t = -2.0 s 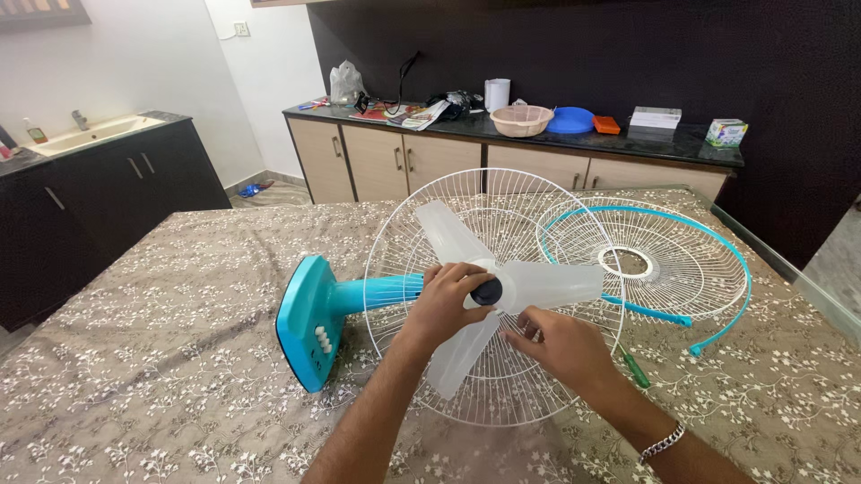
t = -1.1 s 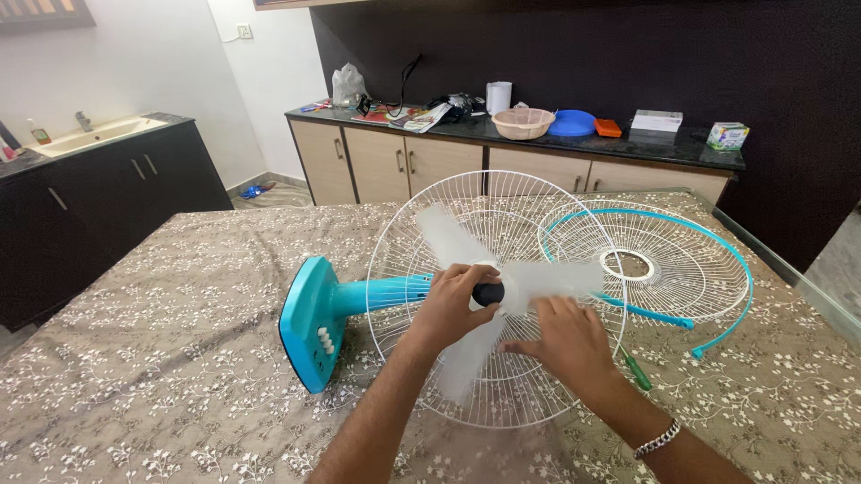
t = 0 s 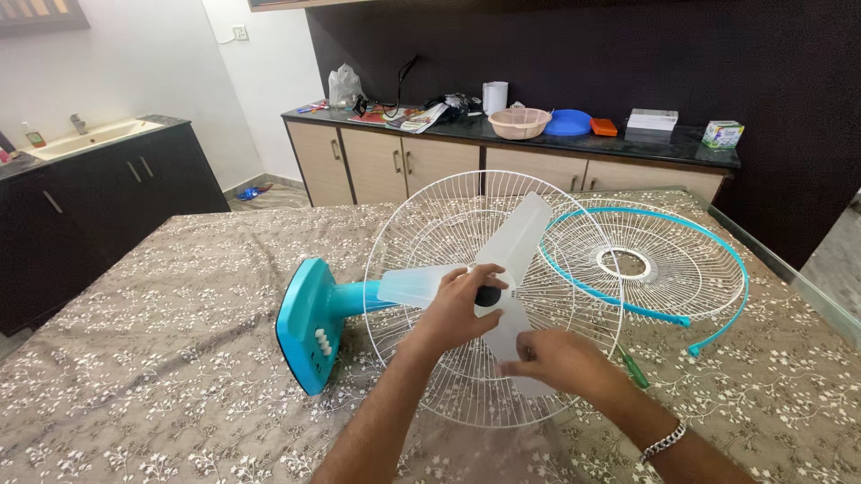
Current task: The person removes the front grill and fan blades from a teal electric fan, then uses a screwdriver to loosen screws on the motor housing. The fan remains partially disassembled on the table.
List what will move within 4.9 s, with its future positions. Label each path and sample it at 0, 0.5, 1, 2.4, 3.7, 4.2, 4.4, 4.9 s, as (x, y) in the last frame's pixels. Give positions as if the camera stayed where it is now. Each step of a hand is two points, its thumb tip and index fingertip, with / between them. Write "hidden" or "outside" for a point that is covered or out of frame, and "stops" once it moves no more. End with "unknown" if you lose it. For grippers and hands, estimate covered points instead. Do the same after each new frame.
black blade cap: (488, 294) (488, 290) (517, 306) (608, 355) stops
translucent three-blade fan propeller: (490, 292) (490, 287) (485, 283) (484, 285) (487, 289) (642, 177) (706, 152) (645, 256)
left hand: (498, 317)/(501, 272) (498, 309)/(499, 263) (522, 331)/(525, 278) (482, 292)/(478, 282) (488, 278)/(490, 273) (396, 253)/(373, 244) (365, 281)/(358, 279) (367, 298)/(387, 297)
right hand: (497, 373)/(532, 369) (508, 338)/(538, 300) (524, 307)/(517, 307) (620, 335)/(632, 322) (579, 311)/(590, 278) (685, 261)/(674, 263) (717, 236)/(720, 230) (676, 293)/(679, 272)

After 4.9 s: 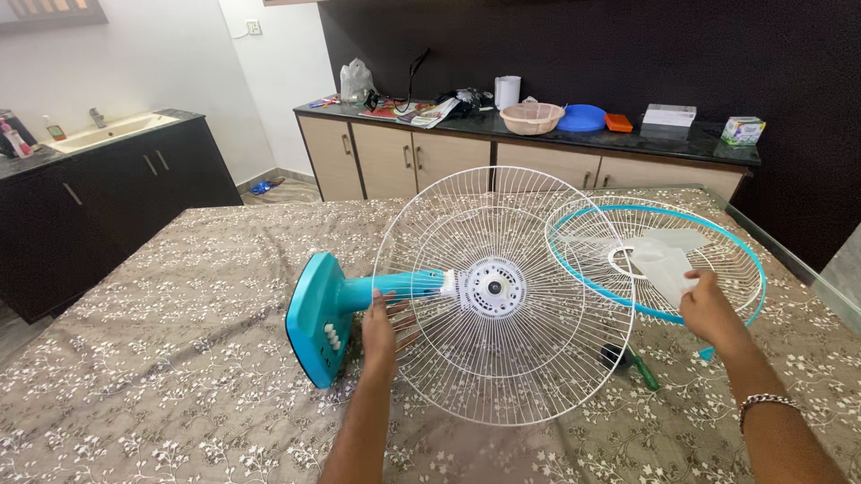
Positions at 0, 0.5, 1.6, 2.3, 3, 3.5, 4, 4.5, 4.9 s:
left hand: (374, 293)/(393, 293) (376, 297)/(393, 299) (406, 304)/(375, 294) (500, 304)/(502, 271) (500, 303)/(501, 277) (502, 295)/(500, 275) (497, 294)/(497, 275) (500, 291)/(493, 271) (495, 303)/(495, 275)
right hand: (686, 294)/(691, 273) (641, 278)/(667, 261) (493, 290)/(497, 282) stops

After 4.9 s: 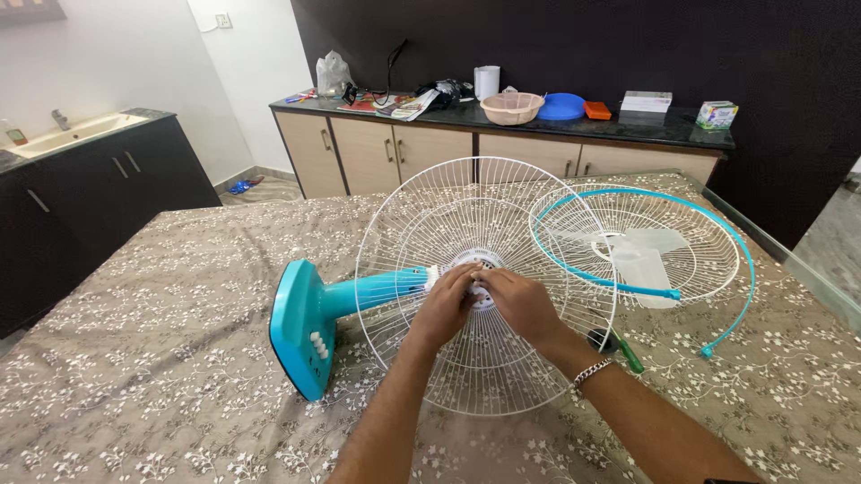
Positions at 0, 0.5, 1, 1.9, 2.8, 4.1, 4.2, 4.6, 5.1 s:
white wire rear grill with perforated hub: (482, 280) (485, 290) (489, 300) stops
white plastic lock nut: (478, 286) (481, 295) (482, 306) stops
left hand: (481, 297)/(479, 269) (484, 304)/(483, 275) (488, 323)/(484, 284) (495, 324)/(495, 292) (493, 327)/(494, 286) (499, 315)/(487, 280) (497, 319)/(490, 279) (497, 320)/(489, 287) (492, 325)/(490, 285)
right hand: (483, 287)/(479, 274) (487, 294)/(482, 279) (488, 314)/(486, 300) (490, 319)/(486, 303) (486, 315)/(482, 302) (489, 305)/(483, 294) (489, 308)/(483, 296) stops

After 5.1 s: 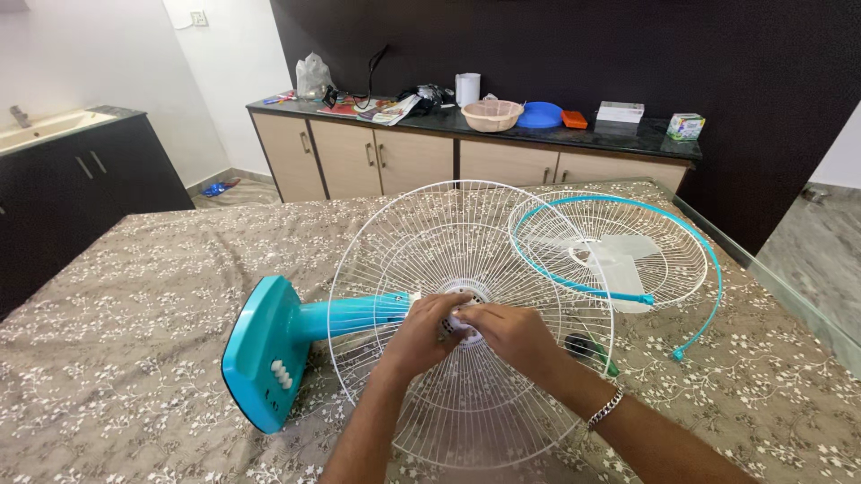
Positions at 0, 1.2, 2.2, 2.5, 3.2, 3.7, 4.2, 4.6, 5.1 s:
left hand: (469, 338)/(466, 297) (473, 337)/(467, 301) (471, 343)/(472, 296) (471, 329)/(458, 284) (466, 331)/(445, 286) (473, 314)/(462, 282) (464, 327)/(444, 293) (476, 317)/(454, 279) (470, 339)/(460, 294)

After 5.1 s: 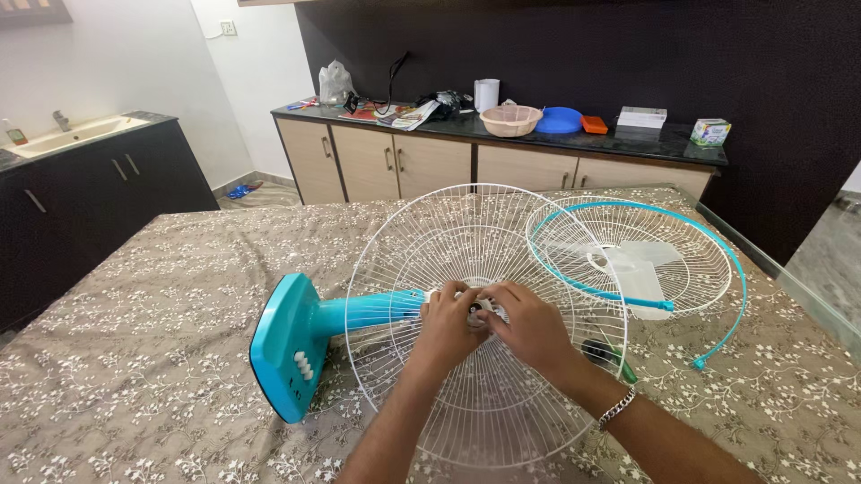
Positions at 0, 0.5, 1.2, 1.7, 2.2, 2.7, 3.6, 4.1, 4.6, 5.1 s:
white plastic lock nut: (480, 311) (476, 306) (469, 307) (466, 306) (474, 305) (476, 302) (482, 299) (477, 301) (481, 294) (638, 302)
left hand: (489, 335)/(480, 290) (486, 337)/(456, 319) (488, 338)/(464, 277) (484, 321)/(454, 279) (486, 333)/(475, 281) (482, 315)/(463, 293) (487, 324)/(470, 289) (493, 331)/(471, 288) (470, 307)/(470, 290) (483, 305)/(477, 294)
right hand: (480, 315)/(484, 296) (480, 313)/(480, 295) (482, 310)/(478, 296) (482, 311)/(478, 298) (483, 310)/(477, 298) (482, 312)/(476, 300) (480, 310)/(488, 287) (479, 304)/(484, 288) (489, 293)/(491, 284) (652, 292)/(640, 289)

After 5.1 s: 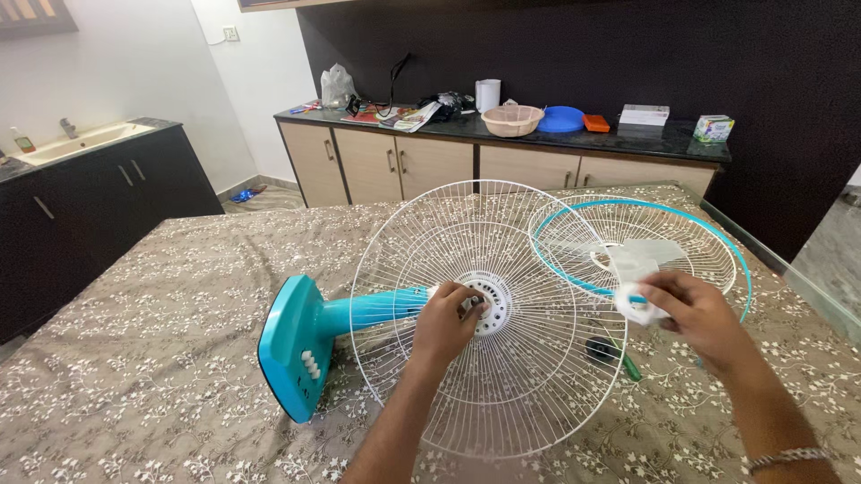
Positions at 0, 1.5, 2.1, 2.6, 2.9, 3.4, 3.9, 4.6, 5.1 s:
white wire rear grill with perforated hub: (483, 307) (485, 315) (483, 324) (467, 363) (471, 339) (582, 224) (617, 243) (628, 250) (628, 250)
white plastic lock nut: (639, 302) (627, 340) (627, 340) (627, 340) (627, 340) (627, 340) (627, 340) (627, 340) hidden
teal fan body with white motor: (340, 321) (341, 323) (345, 323) (356, 329) stops
left hand: (484, 308)/(478, 298) (488, 311)/(477, 297) (484, 337)/(484, 283) (463, 375)/(518, 322) (474, 343)/(505, 286) (409, 310)/(425, 274) (459, 387)/(468, 326) (452, 376)/(463, 337) (461, 373)/(467, 338)
right hand: (653, 292)/(641, 289) (626, 341)/(618, 301) (635, 343)/(622, 306) (613, 347)/(597, 314) (628, 316)/(612, 296) (684, 270)/(665, 269) (668, 273)/(660, 275) (656, 292)/(671, 292) (586, 365)/(603, 329)

